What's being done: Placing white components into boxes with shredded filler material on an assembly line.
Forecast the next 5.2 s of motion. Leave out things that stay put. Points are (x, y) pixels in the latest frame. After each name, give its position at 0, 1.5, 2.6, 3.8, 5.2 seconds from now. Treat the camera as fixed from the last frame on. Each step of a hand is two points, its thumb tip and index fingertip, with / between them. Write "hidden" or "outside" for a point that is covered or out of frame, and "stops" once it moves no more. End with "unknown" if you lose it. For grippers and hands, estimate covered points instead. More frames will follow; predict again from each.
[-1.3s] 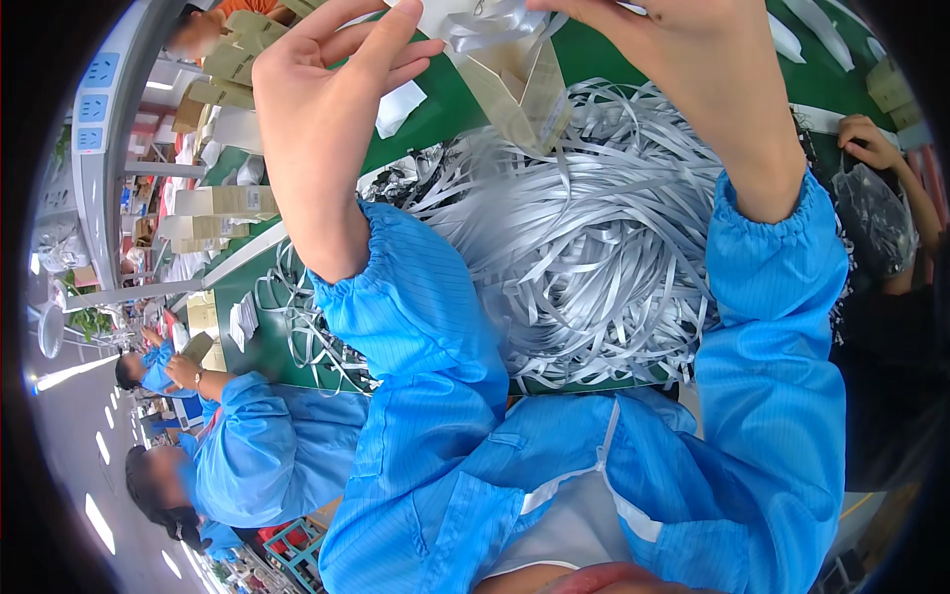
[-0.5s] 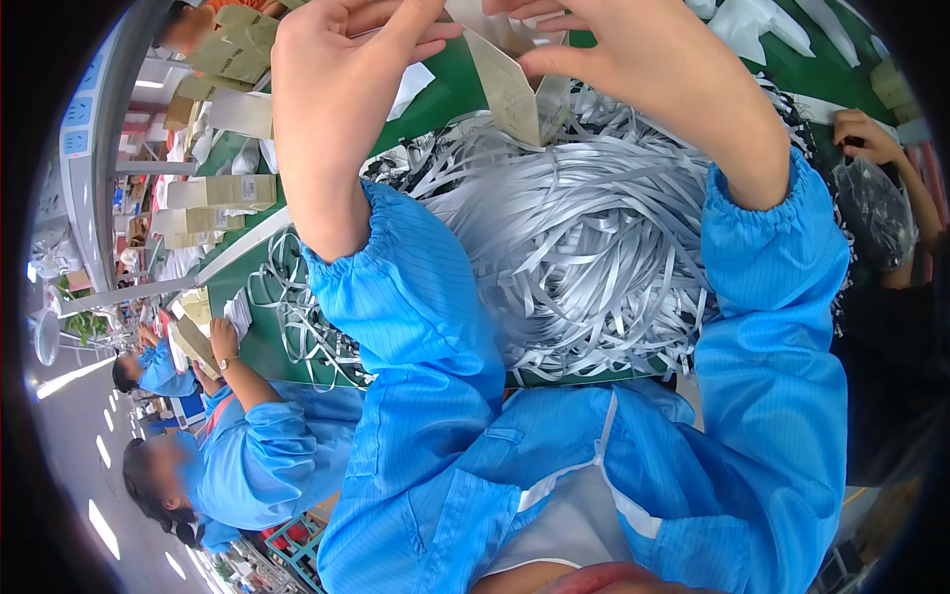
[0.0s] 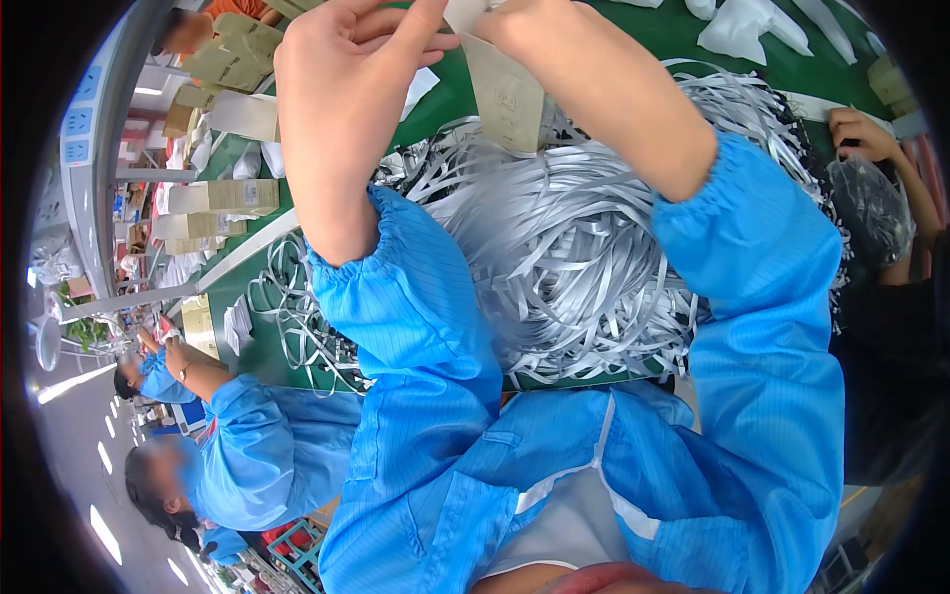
tan cardboard box: (508, 89) outside hidden hidden hidden
left hand: (441, 2)/outside (324, 459)/(353, 507) (471, 13)/outside unknown
right hand: (517, 60)/(508, 42) outside outside (559, 102)/(645, 78) outside

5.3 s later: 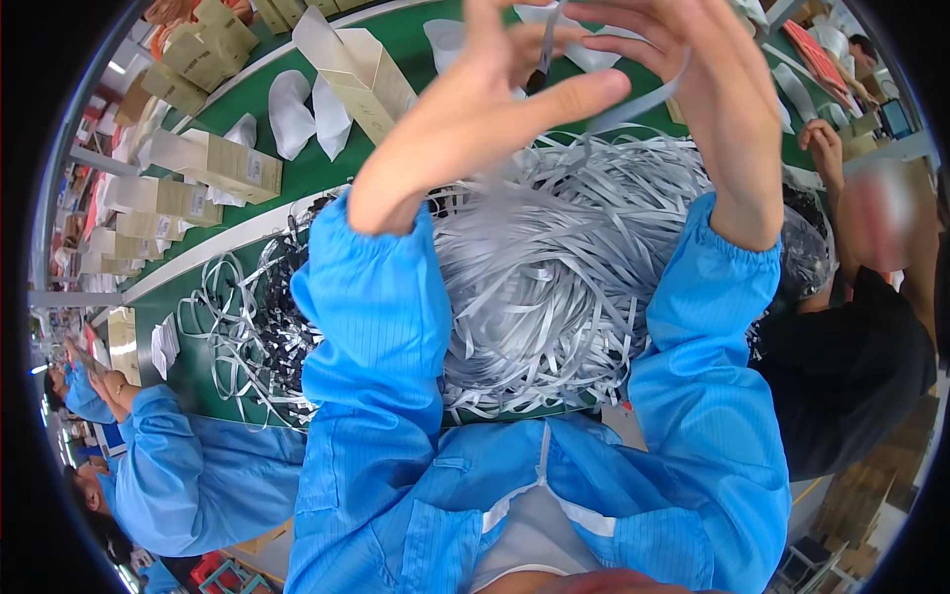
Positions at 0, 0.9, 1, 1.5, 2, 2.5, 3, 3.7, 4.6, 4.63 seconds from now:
gray lanyard strap: (623, 97) (515, 94) (506, 80) (563, 91) (626, 10) (518, 35) (534, 80) outside hidden hidden
left hand: (613, 56)/(591, 19) outside outside outside (549, 7)/(601, 36) outside (507, 29)/(502, 46) (620, 530)/(634, 520) (169, 574)/(216, 556) (174, 568)/(223, 547)
right hand: outside/(625, 4) (494, 76)/(496, 68) (458, 138)/(458, 121) (648, 90)/(609, 72) (740, 5)/(726, 26) (579, 22)/(573, 8) (581, 57)/(562, 33) outside (530, 16)/(535, 34) (529, 19)/(537, 36)

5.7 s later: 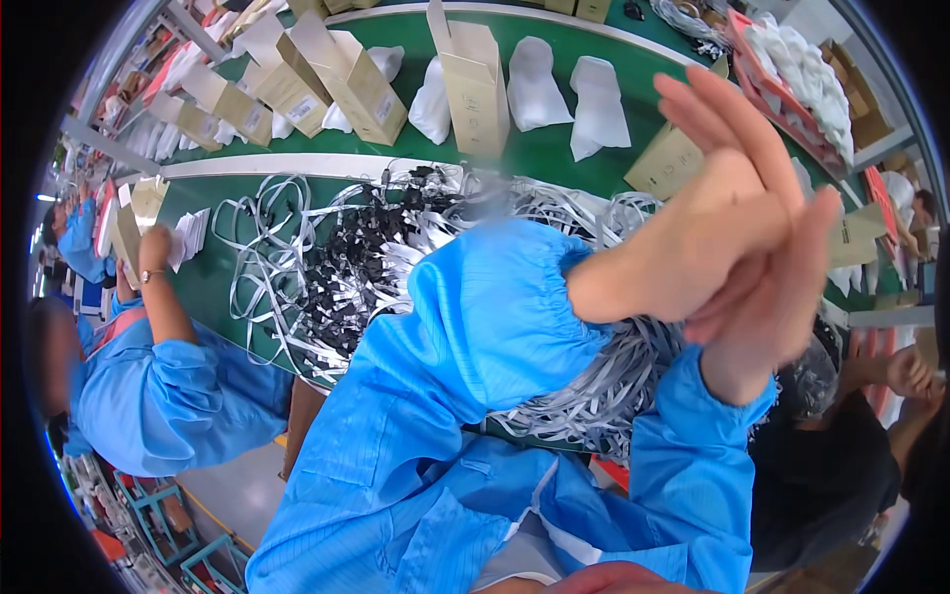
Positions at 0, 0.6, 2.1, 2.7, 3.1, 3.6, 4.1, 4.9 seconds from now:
tan cardboard box: (473, 92) (473, 92) (473, 92) (473, 92) (473, 92) (473, 92) (665, 131) (700, 196)
gray lanyard strap: hidden hidden (790, 201) (713, 175) (673, 154) (722, 181) (754, 165) hidden
left hand: (815, 277)/(838, 251) (638, 168)/(618, 142) (722, 70)/(749, 95) (681, 74)/(645, 30) (720, 164)/(688, 107) (680, 164)/outside (682, 153)/outside (728, 156)/outside
right hand: (820, 196)/(704, 91) (671, 184)/(678, 195) (929, 340)/(914, 255) (707, 102)/(688, 122) (766, 95)/(745, 123) (811, 105)/(782, 121) (872, 171)/(850, 154) (713, 98)/(689, 99)

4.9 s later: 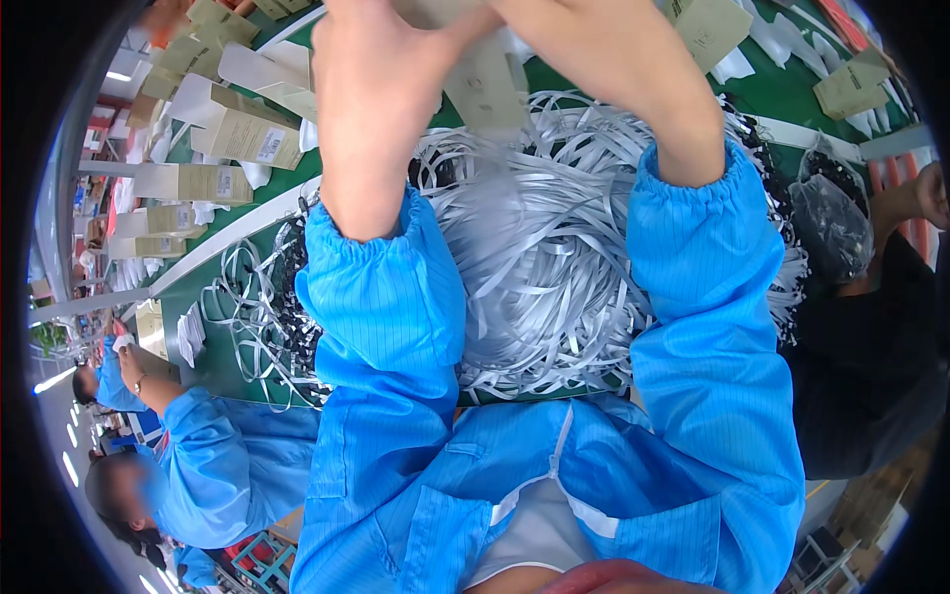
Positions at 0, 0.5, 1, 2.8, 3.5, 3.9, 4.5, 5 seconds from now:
tan cardboard box: (484, 77) (490, 50) (587, 26) stops
tan cardboard box: (282, 82) (282, 82) (282, 82) hidden (408, 66) (439, 100) (490, 52) (482, 64)
gray lanyard strap: hidden hidden (534, 82) hidden hidden outside outside hidden
left hand: (521, 0)/outside (505, 8)/outside (508, 122)/(453, 80) outside/(526, 4) (319, 9)/(305, 16) (361, 65)/(361, 46) outside outside
right hand: outside (554, 67)/(563, 54) (553, 61)/(557, 54) outside outside outside unknown

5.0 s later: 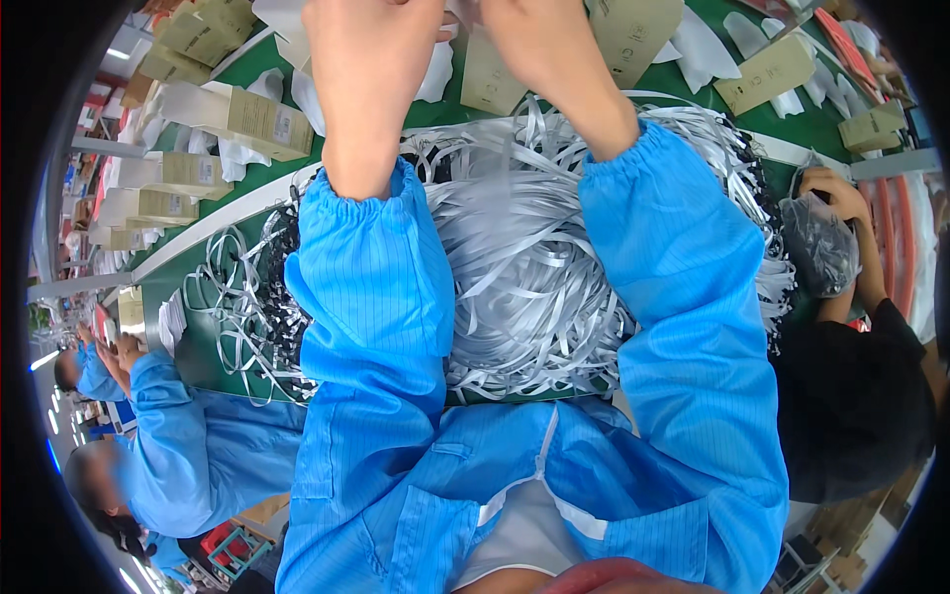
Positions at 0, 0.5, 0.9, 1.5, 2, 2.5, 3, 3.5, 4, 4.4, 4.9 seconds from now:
tan cardboard box: (494, 67) (497, 70) (505, 68) (529, 41) (591, 47) stops
tan cardboard box: (292, 37) (292, 37) (292, 37) (292, 37) (292, 37) (292, 37) (292, 37) (292, 37) (292, 37) (292, 37) (502, 6)
gray lanyard strap: hidden hidden hidden hidden (558, 54) (250, 31) (649, 49) (533, 50) (589, 28) (623, 18) (614, 29)
left hand: outside outside outside (543, 132)/(521, 119) outside (145, 68)/(196, 29) (569, 1)/(600, 92) outside outside outside (548, 43)/outside
right hand: outside outside/(503, 3) (518, 26)/(527, 15) outside outside outside unknown

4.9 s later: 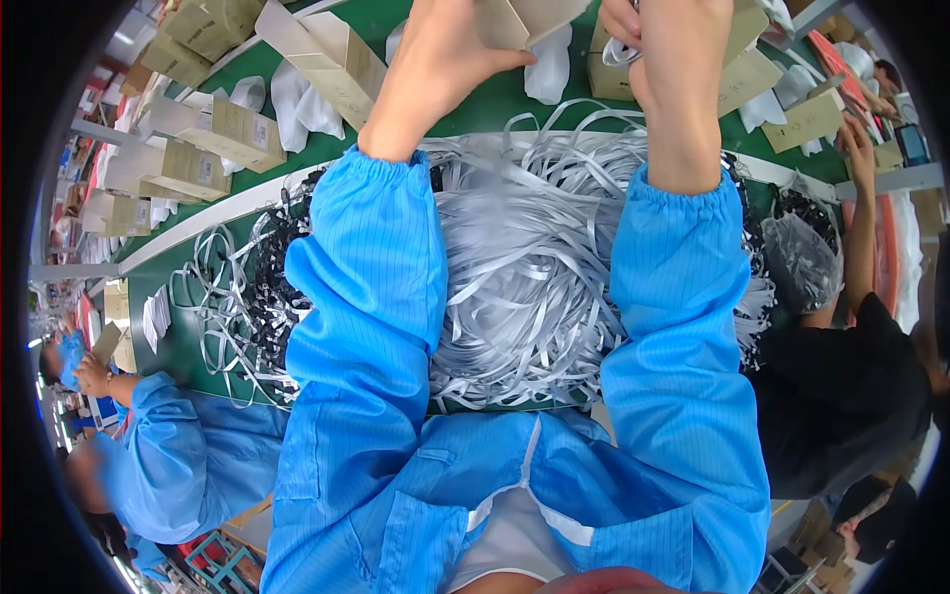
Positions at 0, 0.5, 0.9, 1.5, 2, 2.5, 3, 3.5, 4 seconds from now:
tan cardboard box: (517, 21) (526, 70) (514, 81) (528, 73) (546, 82) stops
gray lanyard strap: hidden hidden hidden hidden (528, 110) (437, 94) (676, 79) (734, 61) (522, 100)
left hand: (555, 59)/outside (570, 70)/outside (545, 41)/outside (545, 141)/(526, 127) (536, 109)/(557, 61) unknown
right hand: outside outside outside (547, 13)/outside outside (553, 60)/(567, 82) outside unknown

